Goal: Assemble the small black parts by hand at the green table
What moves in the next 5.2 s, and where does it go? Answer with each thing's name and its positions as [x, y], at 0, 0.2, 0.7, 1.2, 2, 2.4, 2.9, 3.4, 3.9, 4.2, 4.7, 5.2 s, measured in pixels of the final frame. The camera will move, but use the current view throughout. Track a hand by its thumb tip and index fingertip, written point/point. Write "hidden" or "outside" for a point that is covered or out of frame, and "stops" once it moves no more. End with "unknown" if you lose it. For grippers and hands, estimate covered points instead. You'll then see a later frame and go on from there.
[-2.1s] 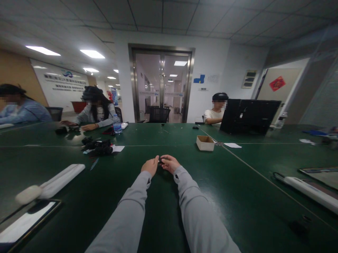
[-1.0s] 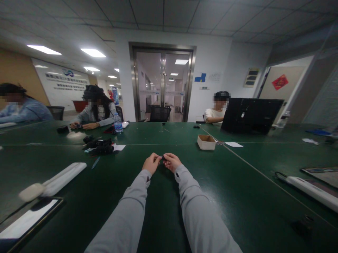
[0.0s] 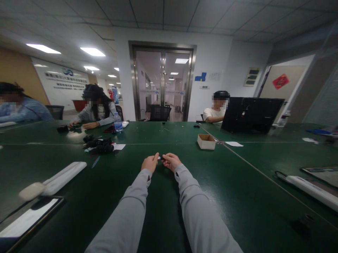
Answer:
left hand: [158, 153]/[157, 164] [159, 154]/[158, 162] [161, 157]/[159, 157] [159, 154]/[158, 162] [160, 156]/[158, 161] [161, 159]/[159, 157] [160, 156]/[159, 160] stops

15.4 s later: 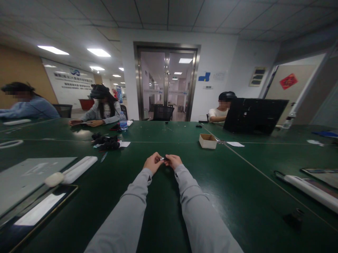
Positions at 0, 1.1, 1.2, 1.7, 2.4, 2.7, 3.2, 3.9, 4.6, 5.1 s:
small black plastic part with metal fitting: [164, 160] [164, 159] [164, 160] [164, 160] [164, 160] [164, 160] [154, 162] [122, 197] [95, 204] [78, 209]
left hand: [163, 161]/[161, 160] [162, 158]/[160, 163] [163, 159]/[160, 161] [163, 160]/[160, 160] [162, 158]/[161, 162] [162, 157]/[161, 161] [157, 161]/[159, 160] [124, 190]/[128, 191] unknown
right hand: [165, 155]/[166, 158] [164, 156]/[166, 159] [164, 156]/[166, 158] [165, 156]/[166, 158] [164, 156]/[166, 159] [164, 156]/[166, 158] [158, 161]/[154, 162] [174, 209]/[170, 202] [263, 202]/[267, 194] unknown

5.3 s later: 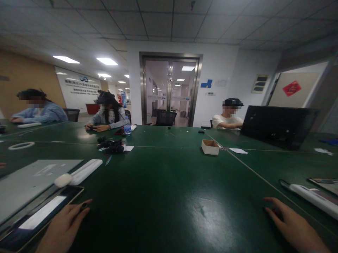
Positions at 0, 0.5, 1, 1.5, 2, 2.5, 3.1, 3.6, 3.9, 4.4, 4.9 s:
small black plastic part with metal fitting: [81, 212] [74, 216] hidden hidden hidden hidden [77, 215] stops
small black plastic part: [277, 212] [192, 178] [177, 164] [178, 163] [178, 163] [176, 163] [172, 163] [168, 163] [171, 163] [170, 163] [167, 164]
right hand: [266, 207]/[262, 201] [189, 178]/[185, 172] [174, 167]/[175, 156] [175, 167]/[176, 157] [174, 167]/[177, 156] [172, 165]/[174, 164] [169, 165]/[169, 164] [168, 165]/[167, 161] [171, 160]/[171, 158] [171, 161]/[171, 159] [170, 163]/[169, 160]

